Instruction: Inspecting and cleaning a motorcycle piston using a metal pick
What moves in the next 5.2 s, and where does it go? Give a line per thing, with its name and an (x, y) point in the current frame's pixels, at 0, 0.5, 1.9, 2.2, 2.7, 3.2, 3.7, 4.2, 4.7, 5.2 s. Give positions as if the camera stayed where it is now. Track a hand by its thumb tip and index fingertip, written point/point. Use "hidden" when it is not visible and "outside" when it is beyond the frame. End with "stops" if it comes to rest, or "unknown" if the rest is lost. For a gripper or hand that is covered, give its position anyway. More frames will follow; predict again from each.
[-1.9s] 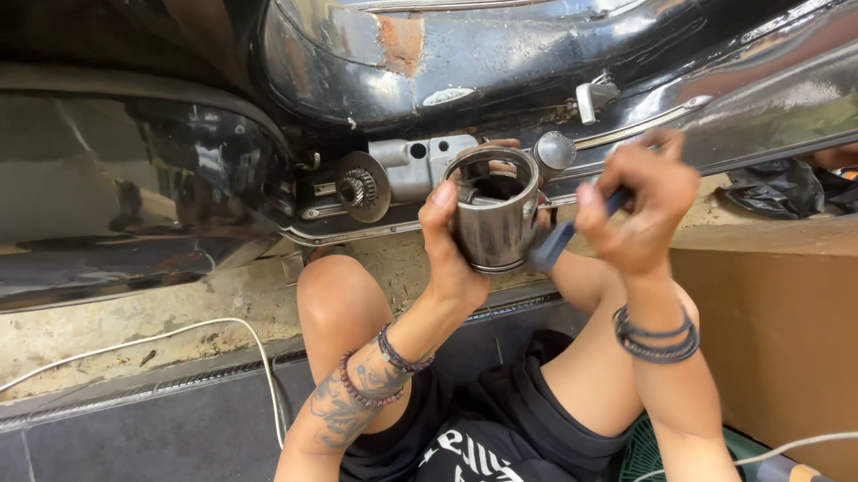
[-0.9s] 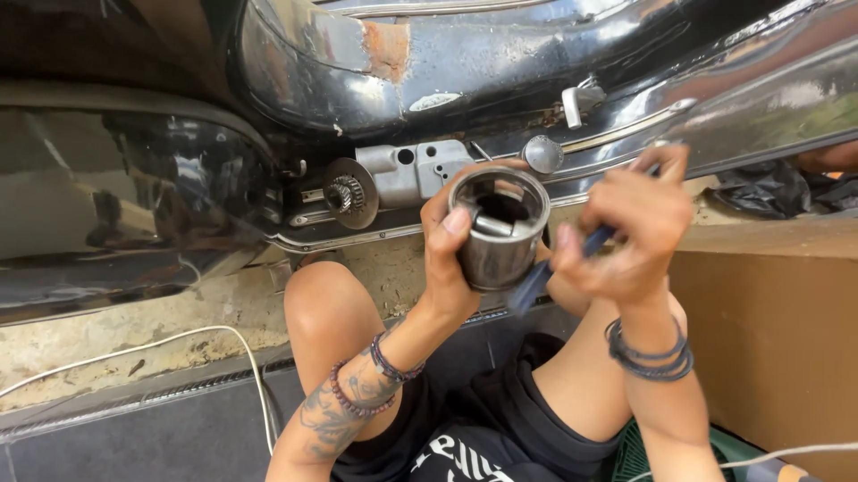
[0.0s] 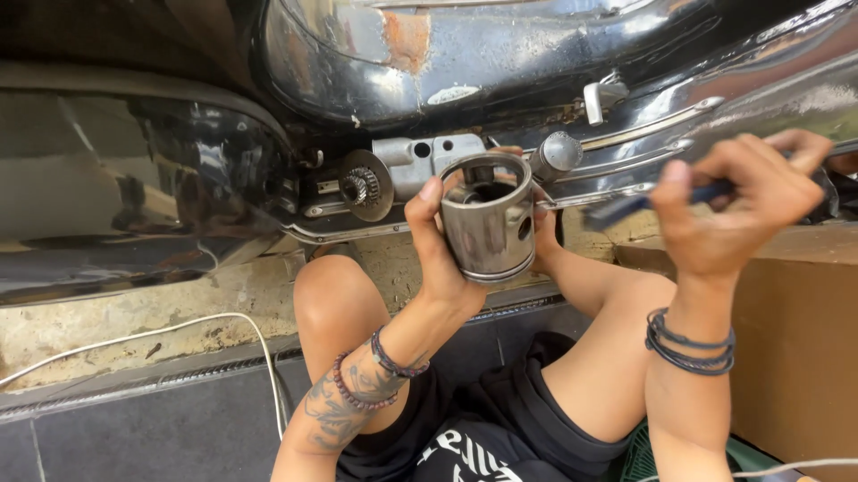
hollow metal piston: (488, 217) (497, 216) (475, 249) (469, 248) (490, 263) (451, 232) (445, 226) (455, 212) (461, 217) (457, 223)
blue-handled brush: (677, 198) (609, 246) (548, 260) (543, 272) (584, 284) (546, 291) (563, 267) (548, 267) (559, 276) (598, 211)
left hand: (436, 181)/(517, 159) (453, 184)/(520, 165) (466, 224)/(493, 198) (483, 220)/(483, 200) (501, 257)/(501, 217) (481, 237)/(501, 225) (499, 268)/(516, 246) (508, 237)/(508, 224) (499, 233)/(516, 223) (490, 251)/(438, 186)
right hand: (678, 158)/(698, 203) (599, 217)/(627, 247) (541, 254)/(537, 253) (525, 267)/(522, 270) (551, 274)/(552, 268) (506, 295)/(516, 288) (525, 257)/(532, 260) (506, 253)/(511, 259) (515, 276)/(519, 267) (601, 221)/(594, 201)

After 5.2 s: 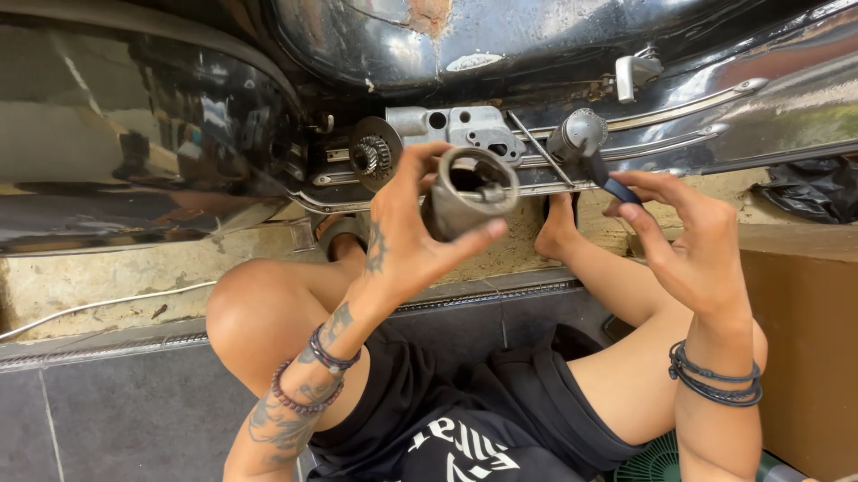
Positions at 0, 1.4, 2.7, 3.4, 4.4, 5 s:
hollow metal piston: (472, 194) (467, 225) (432, 266) (445, 263) stops
blue-handled brush: (622, 191) (605, 235) (512, 287) (503, 291) (552, 296) (520, 288)
left hand: (505, 226)/(454, 154) (458, 208)/(454, 213) (443, 267)/(460, 246) (451, 247)/(467, 242) (459, 262)/(472, 249) (457, 253)/(467, 242)
right hand: (624, 203)/(619, 180) (597, 245)/(569, 231) (501, 287)/(485, 273) (531, 307)/(508, 291) (549, 306)/(540, 293) (525, 290)/(513, 280)

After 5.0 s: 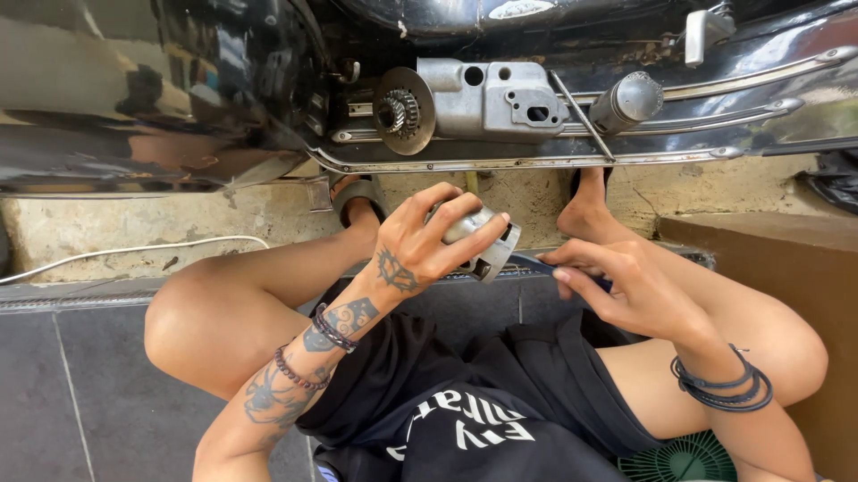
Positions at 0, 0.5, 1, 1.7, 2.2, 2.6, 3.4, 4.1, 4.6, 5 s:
hollow metal piston: (480, 242) (460, 232) (460, 214) (480, 232) (502, 263) (553, 296) (601, 315) (520, 242) (514, 247) (523, 250)
blue-handled brush: (552, 269) (545, 273) (653, 199) (642, 213) (735, 214) (849, 357) (773, 408) (561, 76) (577, 141) (577, 141)
long metal pick: (582, 115) (582, 115) (582, 115) (582, 115) (582, 115) (582, 115) (582, 115) (563, 94) (553, 84) (576, 65)
left hand: (493, 228)/(505, 216) (442, 194)/(465, 185) (477, 237)/(455, 178) (493, 248)/(475, 191) (530, 306)/(508, 196) (590, 365)/(575, 225) (628, 352)/(621, 249) (581, 277)/(523, 180) (577, 282)/(513, 180) (585, 283)/(526, 190)
right hand: (558, 272)/(545, 261) (551, 289)/(544, 290) (666, 238)/(647, 245) (662, 233)/(648, 218) (738, 247)/(722, 202) (803, 326)/(781, 298) (709, 388)/(768, 353) (557, 90)/(565, 89) (576, 115)/(571, 97) (574, 89)/(582, 84)

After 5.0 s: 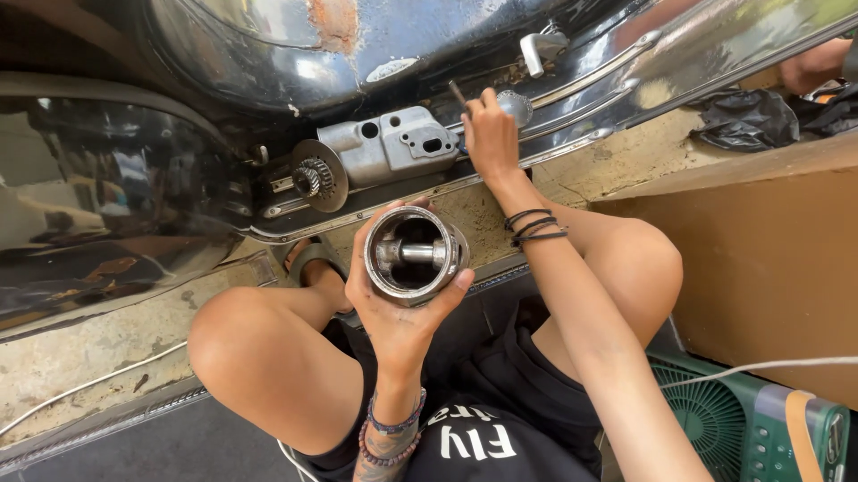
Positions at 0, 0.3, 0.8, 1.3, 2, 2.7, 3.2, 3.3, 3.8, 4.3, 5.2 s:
hollow metal piston: (414, 256) (432, 202) (467, 257) (466, 259) (489, 269) (490, 290) (486, 277) stops
long metal pick: (460, 98) (534, 18) (643, 238) (627, 281) (617, 304) (629, 312) (620, 290) (618, 284) (619, 283) (621, 282) (593, 303)
left hand: (471, 267)/(403, 208) (492, 214)/(415, 156) (485, 239)/(448, 211) (499, 250)/(437, 214) (508, 248)/(483, 208) (503, 263)/(509, 239) (498, 256)/(507, 231) (502, 253)/(507, 227) (493, 249)/(507, 227) (500, 255)/(511, 229) (486, 260)/(496, 227)
right hand: (466, 117)/(471, 111) outside (617, 232)/(637, 214) (573, 254)/(582, 233) (564, 272)/(594, 253) (570, 288)/(591, 283) (556, 284)/(566, 276) (552, 283)/(566, 272) (555, 271)/(568, 272) (551, 278)/(564, 265) (537, 287)/(557, 266)

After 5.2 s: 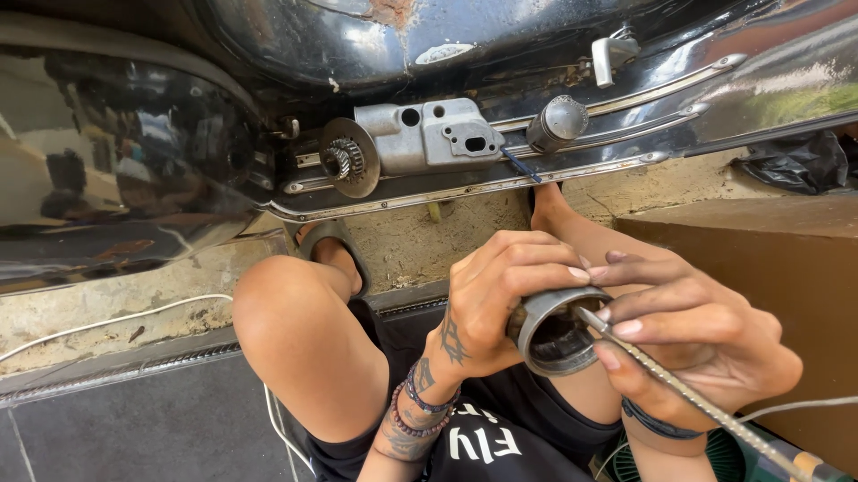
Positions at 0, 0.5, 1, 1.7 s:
long metal pick: (697, 399) (628, 420) (719, 391) (693, 396)
right hand: (602, 342)/(631, 324) (541, 373)/(548, 376) (637, 341)/(657, 331) (628, 342)/(655, 346)

